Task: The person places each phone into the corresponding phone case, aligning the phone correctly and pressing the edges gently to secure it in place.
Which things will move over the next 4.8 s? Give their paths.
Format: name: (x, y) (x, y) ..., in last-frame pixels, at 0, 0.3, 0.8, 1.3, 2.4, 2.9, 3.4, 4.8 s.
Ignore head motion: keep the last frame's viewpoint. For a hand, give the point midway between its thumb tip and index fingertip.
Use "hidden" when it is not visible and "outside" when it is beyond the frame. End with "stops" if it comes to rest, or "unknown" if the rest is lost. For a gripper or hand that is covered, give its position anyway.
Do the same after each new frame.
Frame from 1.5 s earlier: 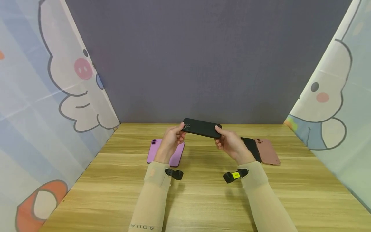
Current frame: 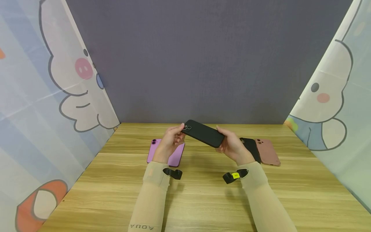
phone in black case: (203, 133) (203, 135) (206, 139) (207, 134) (205, 137) (202, 136) (202, 137) (199, 149)
left hand: (184, 130) (183, 130) (186, 132) (192, 134) (193, 138) (195, 134) (199, 139) (203, 160)
right hand: (217, 131) (216, 134) (215, 137) (214, 132) (212, 135) (210, 136) (209, 138) (210, 150)

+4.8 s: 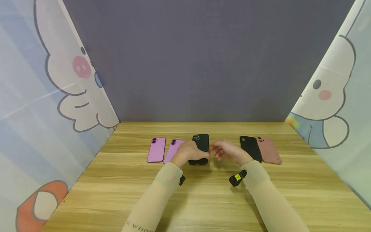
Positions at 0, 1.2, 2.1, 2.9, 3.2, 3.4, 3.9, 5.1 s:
left hand: (204, 159) (200, 160) (201, 159) (201, 159) (194, 153) (187, 149) (174, 146) (156, 149)
right hand: (211, 149) (238, 152) (249, 156) stops

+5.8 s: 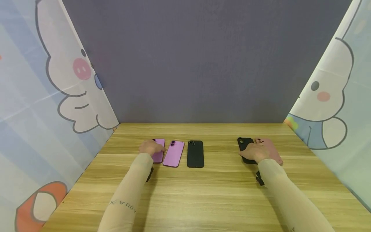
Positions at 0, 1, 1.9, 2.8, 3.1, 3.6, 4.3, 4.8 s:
purple phone: (158, 151) (157, 149) (159, 145) (172, 141) (177, 141) (183, 141) (188, 139) (191, 137)
black phone case: (248, 150) (247, 150) (246, 148) (233, 146) (228, 145) (222, 143) (216, 138) (210, 133)
left hand: (156, 151) (151, 148) (152, 144) (166, 141) (171, 141) (177, 140) (182, 138) (185, 137)
right hand: (247, 156) (247, 155) (247, 154) (233, 152) (228, 152) (224, 149) (216, 144) (211, 134)

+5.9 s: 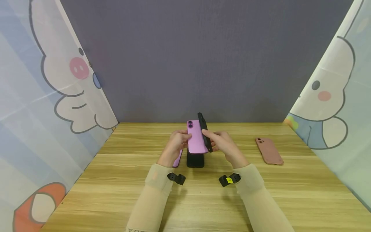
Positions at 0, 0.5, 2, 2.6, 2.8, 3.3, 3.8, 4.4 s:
purple phone: (197, 137) (195, 137) (193, 143) (193, 143) (193, 143) (200, 138) stops

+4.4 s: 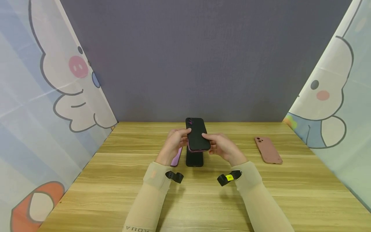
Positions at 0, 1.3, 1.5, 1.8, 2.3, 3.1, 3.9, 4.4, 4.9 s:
left hand: (191, 131) (188, 130) (188, 130) (188, 130) (187, 129) (186, 126) stops

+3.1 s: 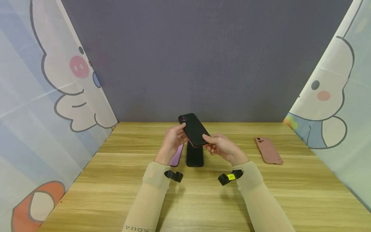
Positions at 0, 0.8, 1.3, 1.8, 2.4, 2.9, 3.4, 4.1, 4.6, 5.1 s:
right hand: (204, 143) (204, 141) (203, 141) (203, 142) (205, 143) (208, 138) (210, 137) (211, 138) (213, 137) (214, 136)

